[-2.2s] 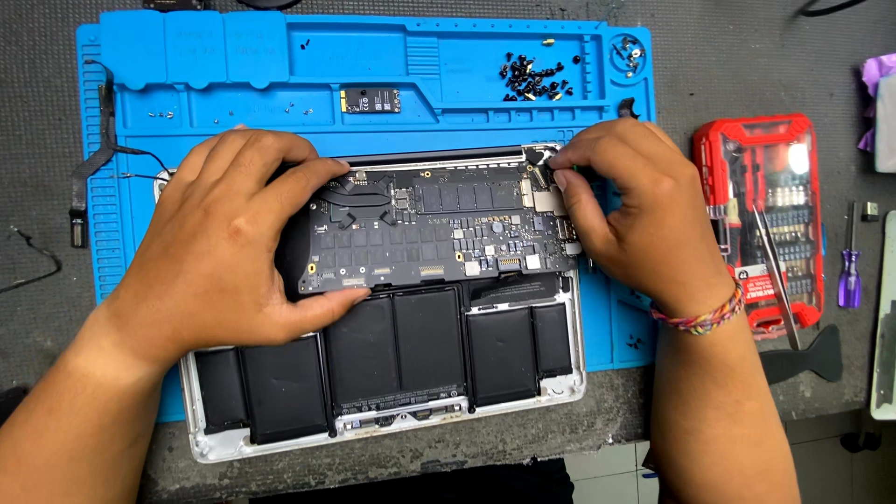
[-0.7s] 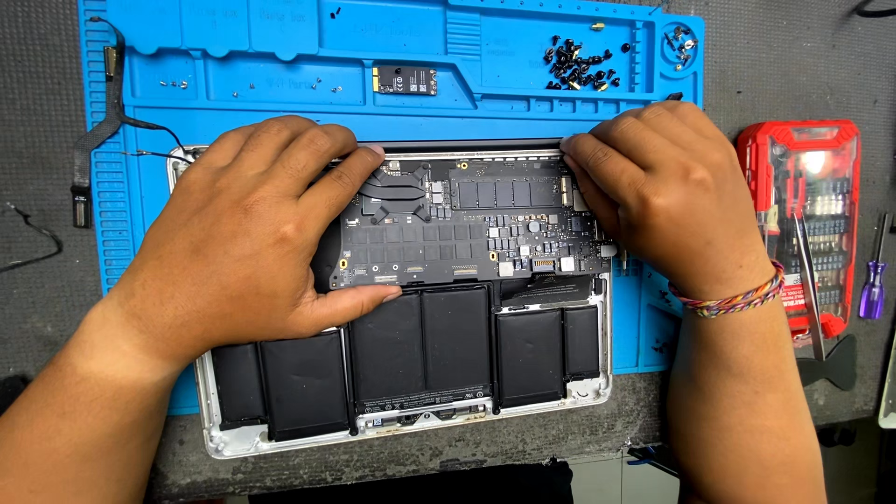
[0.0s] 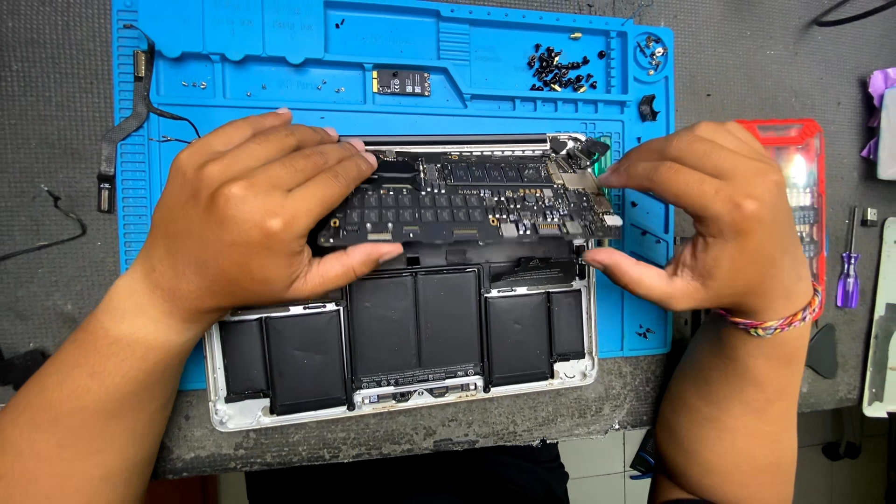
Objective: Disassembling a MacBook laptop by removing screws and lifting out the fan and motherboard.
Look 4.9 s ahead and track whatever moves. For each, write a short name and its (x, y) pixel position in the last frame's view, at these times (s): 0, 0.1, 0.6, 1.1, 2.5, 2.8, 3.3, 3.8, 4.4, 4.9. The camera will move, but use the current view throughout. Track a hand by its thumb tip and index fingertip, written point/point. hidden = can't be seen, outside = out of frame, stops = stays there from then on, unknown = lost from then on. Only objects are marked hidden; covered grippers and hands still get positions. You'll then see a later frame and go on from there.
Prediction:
black laptop motherboard: (469, 200) (468, 194) (471, 161) (341, 9) (525, 162) (517, 227) (485, 287) (481, 289) (481, 292) (514, 289)
left hand: (404, 249)/(366, 167) (401, 237)/(366, 167) (348, 152)/(345, 153) (167, 19)/(178, 81) (347, 235)/(359, 245) (306, 268)/(328, 244) (236, 305)/(292, 289) (216, 301)/(273, 298) (103, 368)/(351, 263) (325, 332)/(403, 261)
right hand: (592, 240)/(608, 190) (582, 242)/(609, 187) (604, 168)/(613, 164) (659, 150)/(730, 80) (584, 222)/(584, 259) (585, 314)/(591, 246) (514, 376)/(484, 365) (501, 371)/(472, 358) (494, 316)/(465, 328) (534, 252)/(504, 223)

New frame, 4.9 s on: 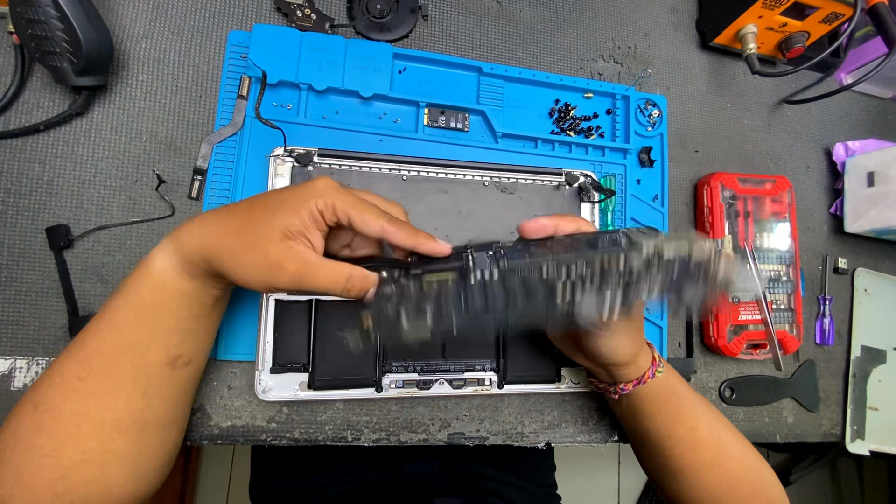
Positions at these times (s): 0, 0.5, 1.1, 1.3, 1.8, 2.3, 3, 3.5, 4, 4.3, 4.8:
black laptop motherboard: (539, 280) (494, 218) (525, 180) (525, 178) (526, 176) (534, 173) (316, 145) (312, 159) (133, 102) (245, 163) (394, 221)
black SSD stick: hidden (518, 185) (581, 162) (578, 163) (576, 162) (590, 158) (418, 160) (374, 184) (180, 85) (317, 183) (427, 279)
left hand: (384, 300)/(452, 249) (351, 232)/(392, 169) (319, 132)/(308, 77) (321, 117)/(307, 73) (325, 120)/(308, 65) (331, 196)/(352, 48) (306, 209)/(360, 52) (204, 104)/(382, 82) (40, 112)/(178, 13) (90, 96)/(304, 71) (323, 180)/(452, 170)
right hand: (555, 255)/(531, 230) (694, 200)/(600, 135) (691, 205)/(661, 145) (688, 206)/(656, 145) (688, 204)/(645, 140) (695, 197)/(649, 135) (684, 202)/(541, 192) outside (795, 348)/(807, 341) (807, 368)/(818, 351) (675, 277)/(686, 252)

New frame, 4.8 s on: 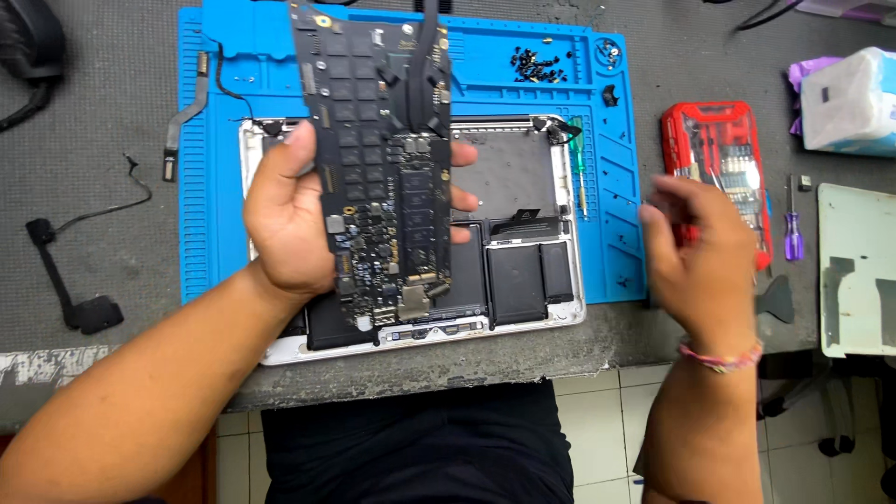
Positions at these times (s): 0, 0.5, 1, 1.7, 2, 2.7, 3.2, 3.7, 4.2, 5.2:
black laptop motherboard: (381, 168) (390, 176) (397, 163) (421, 187) (422, 187) (419, 198) (414, 192) (409, 187) (418, 188) (417, 190)
green-handled screwdriver: (580, 168) (577, 166) (649, 127) (547, 176) (546, 173) (534, 214) (532, 204) (533, 185) stops
black SSD stick: (419, 221) (420, 226) (422, 214) (447, 230) (448, 229) (431, 235) (430, 229) (428, 227) stops
left hand: (307, 130)/(430, 114) (314, 134)/(442, 126) (326, 131)/(447, 123) (364, 157)/(475, 176) (364, 156)/(473, 174) (384, 201)/(456, 169) (373, 187)/(451, 157) (372, 188)/(445, 150) (390, 191)/(445, 142) (383, 186)/(442, 142)
right hand: (655, 206)/(663, 180) (574, 160)/(565, 117) (638, 122)/(629, 89) (560, 174)/(599, 150) (566, 171)/(601, 152) (555, 214)/(551, 205) (576, 211)/(553, 182) (571, 184)/(594, 156) (584, 158)/(572, 149) (536, 195)/(580, 135)

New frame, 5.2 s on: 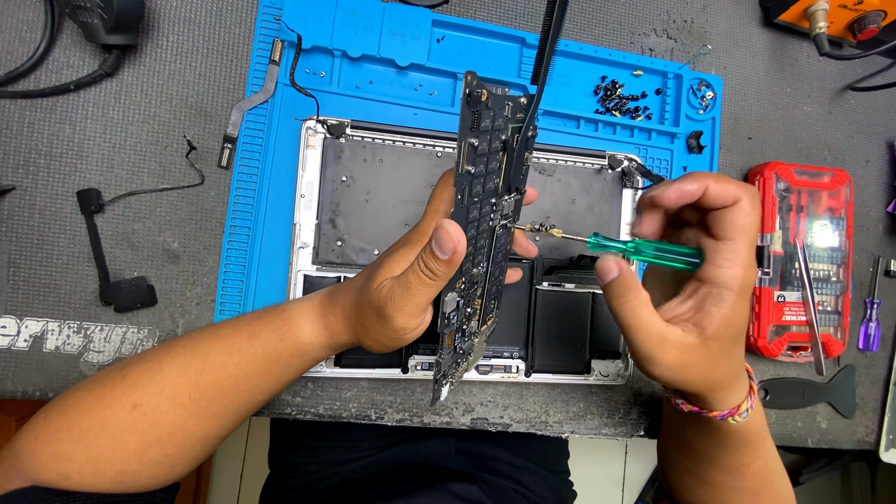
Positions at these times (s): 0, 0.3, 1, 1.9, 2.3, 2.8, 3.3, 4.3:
black laptop motherboard: (483, 235) (484, 235) (462, 217) (486, 236) (487, 230) (481, 230) (480, 231) (396, 189)
green-handled screwdriver: (608, 244) (606, 244) (691, 181) (567, 235) (574, 243) (582, 227) (600, 221) hidden
black SSD stick: (496, 274) (496, 274) (495, 256) (512, 264) (513, 257) (517, 257) (531, 252) hidden
left hand: (452, 234)/(514, 182) (456, 238)/(517, 185) (418, 190)/(513, 171) (463, 287)/(505, 180) (466, 294)/(504, 175) (468, 305)/(499, 176) (469, 290)/(494, 165) (309, 122)/(441, 96)
right hand: (608, 254)/(673, 198) (614, 255)/(662, 200) (662, 229)/(670, 142) (509, 276)/(527, 255) (511, 271)/(527, 246) (515, 261)/(532, 243) (527, 255)/(546, 232) unknown

